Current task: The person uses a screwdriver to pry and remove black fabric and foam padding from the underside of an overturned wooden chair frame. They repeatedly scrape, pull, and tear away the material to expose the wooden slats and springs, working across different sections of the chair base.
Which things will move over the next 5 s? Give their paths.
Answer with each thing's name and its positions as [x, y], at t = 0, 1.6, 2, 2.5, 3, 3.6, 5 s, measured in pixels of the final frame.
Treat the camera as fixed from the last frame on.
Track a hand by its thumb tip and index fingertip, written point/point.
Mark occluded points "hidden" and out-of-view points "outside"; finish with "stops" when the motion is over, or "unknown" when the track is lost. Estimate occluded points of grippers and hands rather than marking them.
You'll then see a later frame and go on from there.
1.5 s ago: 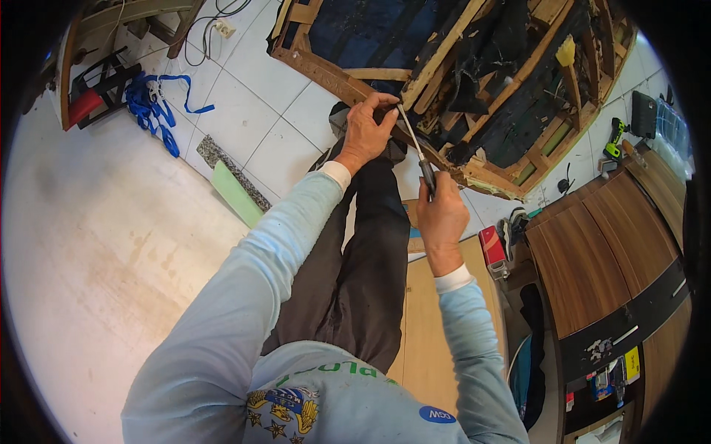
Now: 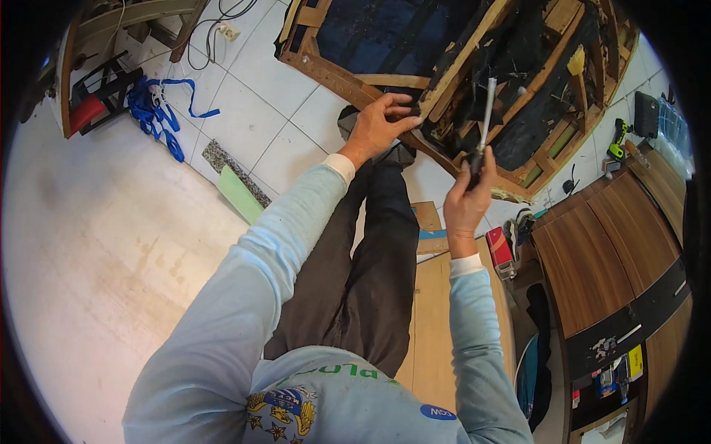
black-handled screwdriver: [484, 135] [523, 109] [504, 54] [524, 51] [529, 49] [534, 40] [535, 40]
left hand: [417, 119]/[410, 106] [454, 9]/[439, 8] outside [478, 15]/[477, 3] [480, 21]/[483, 5] [480, 23]/outside [472, 25]/[470, 18]
right hand: [463, 166]/[478, 146] [499, 135]/[515, 128] [520, 86]/[527, 72] [543, 79]/[543, 63] [552, 77]/[551, 61] [554, 54]/[560, 73] [564, 63]/[568, 52]

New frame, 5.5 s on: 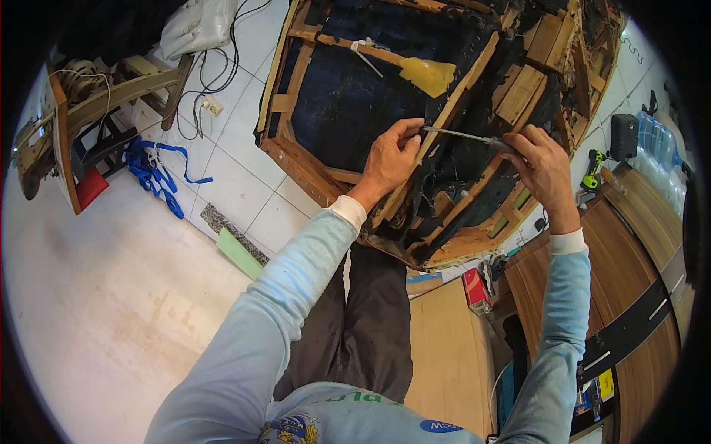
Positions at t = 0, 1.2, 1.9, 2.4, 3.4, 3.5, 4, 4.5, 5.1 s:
black-handled screwdriver: [478, 139] [418, 167] [458, 190] [465, 192] [572, 96] [574, 95] [573, 102] [575, 93] [571, 98]
yellow foam scrap: [429, 75] [429, 75] [429, 75] [438, 75] hidden hidden [368, 58] hidden hidden
torn black fabric strip: hidden hidden [451, 28] [451, 28] [457, 34] [461, 33] [449, 24] [449, 24] [469, 25]
left hand: [418, 137]/[420, 124] [418, 116]/[421, 120] [438, 88]/[428, 101] [434, 94]/[427, 95] [462, 41]/[439, 48] [466, 43]/[439, 49] [414, 116]/[405, 120] [271, 223]/[266, 239] [491, 44]/[463, 22]
right hand: [510, 153]/[513, 139] [435, 187]/[414, 195] [460, 219]/[444, 221] [460, 226]/[451, 227] [553, 104]/[559, 114] [554, 104]/[560, 115] [556, 110]/[559, 120] [553, 103]/[557, 113] [554, 104]/[556, 114]

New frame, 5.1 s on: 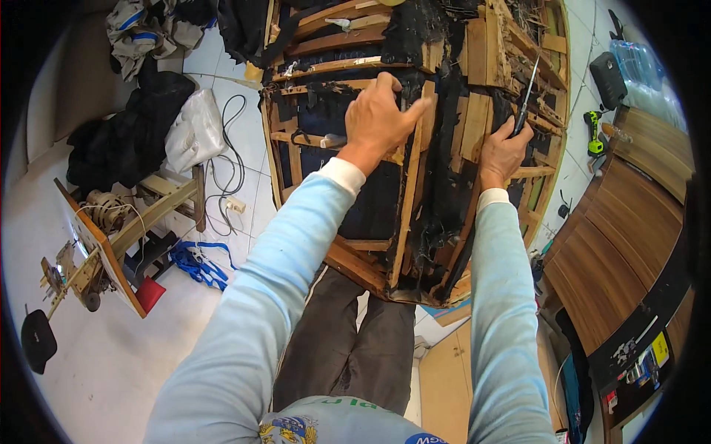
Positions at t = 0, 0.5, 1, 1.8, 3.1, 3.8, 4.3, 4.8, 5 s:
black-handled screwdriver: [528, 98] [526, 100] [525, 98] [521, 97] [526, 102] [529, 110] [478, 101] [467, 82] [466, 81]
left hand: [425, 100]/[394, 88] [430, 122]/[412, 138] [404, 79]/[383, 62] [405, 97]/[393, 98] [415, 84]/[410, 79] [416, 94]/[408, 94] [421, 94]/[408, 85] stops
right hand: [512, 116]/[521, 121] [515, 121]/[523, 125] [510, 118]/[519, 122] [508, 117]/[517, 123] [511, 119]/[520, 124] [513, 126]/[523, 132] [510, 120]/[505, 99] [508, 87]/[491, 70] [508, 85]/[489, 67]

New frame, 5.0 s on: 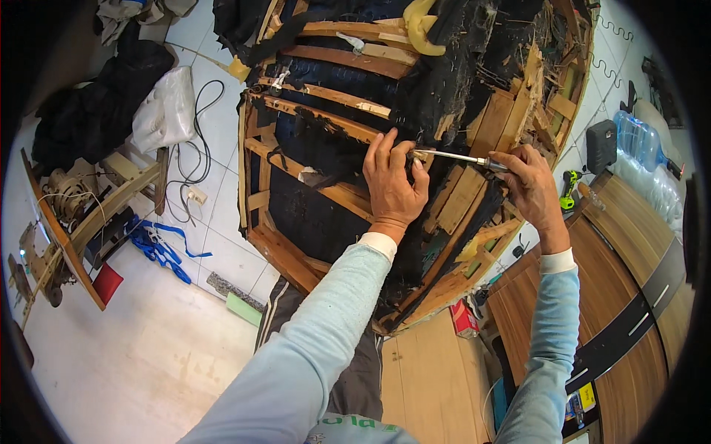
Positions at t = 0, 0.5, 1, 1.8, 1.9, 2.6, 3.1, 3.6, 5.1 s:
black-handled screwdriver: [469, 159] [470, 160] [468, 161] [459, 180] [460, 175] [468, 163] [470, 175] [456, 180] [501, 172]
right hand: [508, 176]/[498, 154] [508, 177]/[499, 157] [508, 180]/[497, 156] [482, 200]/[476, 196] [485, 200]/[484, 185] [503, 181]/[498, 159] [498, 199]/[500, 182] [486, 213]/[486, 196] [489, 194]/[501, 197]

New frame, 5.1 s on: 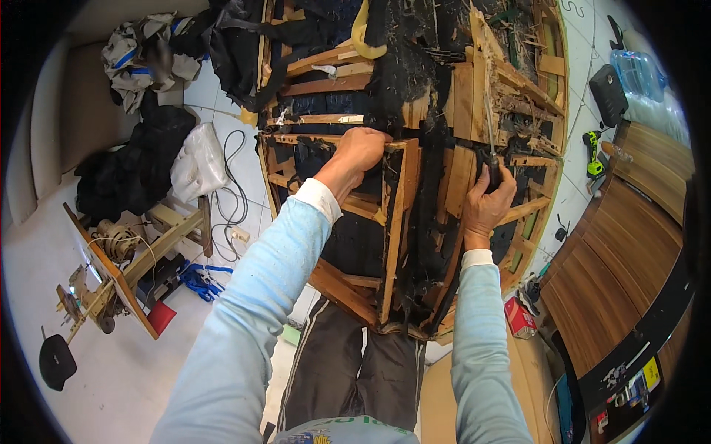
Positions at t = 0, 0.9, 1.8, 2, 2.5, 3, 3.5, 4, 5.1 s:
black-handled screwdriver: [491, 142] [459, 141] [419, 121] [459, 113] [453, 83] [437, 79] [430, 112] [425, 103] [437, 144]
left hand: [383, 137]/[393, 138] [360, 94]/[357, 96] [356, 96]/[354, 96] stops
right hand: [485, 167]/[499, 167] [486, 164]/[483, 154] [408, 119]/[420, 98] [415, 114]/[428, 95] [410, 101]/[419, 82] [402, 105]/[405, 85] [393, 123]/[399, 103] [395, 124]/[394, 103] [469, 151]/[455, 138]

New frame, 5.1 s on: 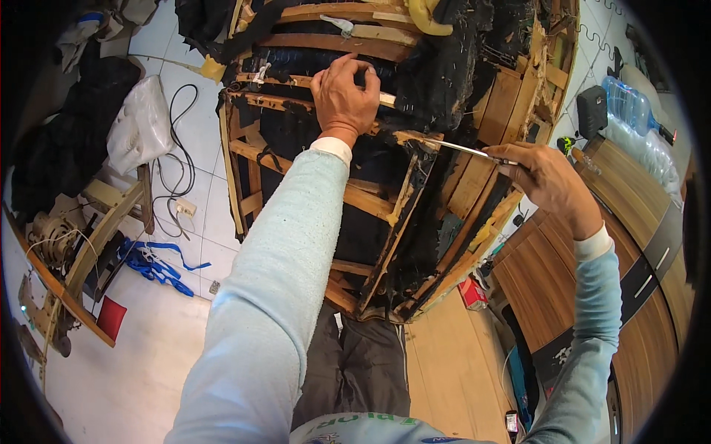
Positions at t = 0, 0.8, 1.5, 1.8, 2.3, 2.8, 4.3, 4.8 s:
black-handled screwdriver: [472, 151] [514, 179] [509, 171] [370, 300] [345, 341] [326, 339] [606, 236] [536, 237]
left hand: [373, 70]/[369, 68] [363, 70]/[360, 65] [309, 159]/[298, 147] [312, 315]/[317, 300] [360, 345]/[357, 342] [332, 349]/[325, 347] [596, 258]/[592, 246] [552, 240]/[539, 242]
right hand: [507, 170]/[494, 151] [500, 200]/[512, 192] [493, 194]/[509, 188] [371, 319]/[381, 305] [425, 341]/[426, 334] [460, 355]/[461, 348] [585, 254]/[582, 248] [623, 181]/[620, 176]

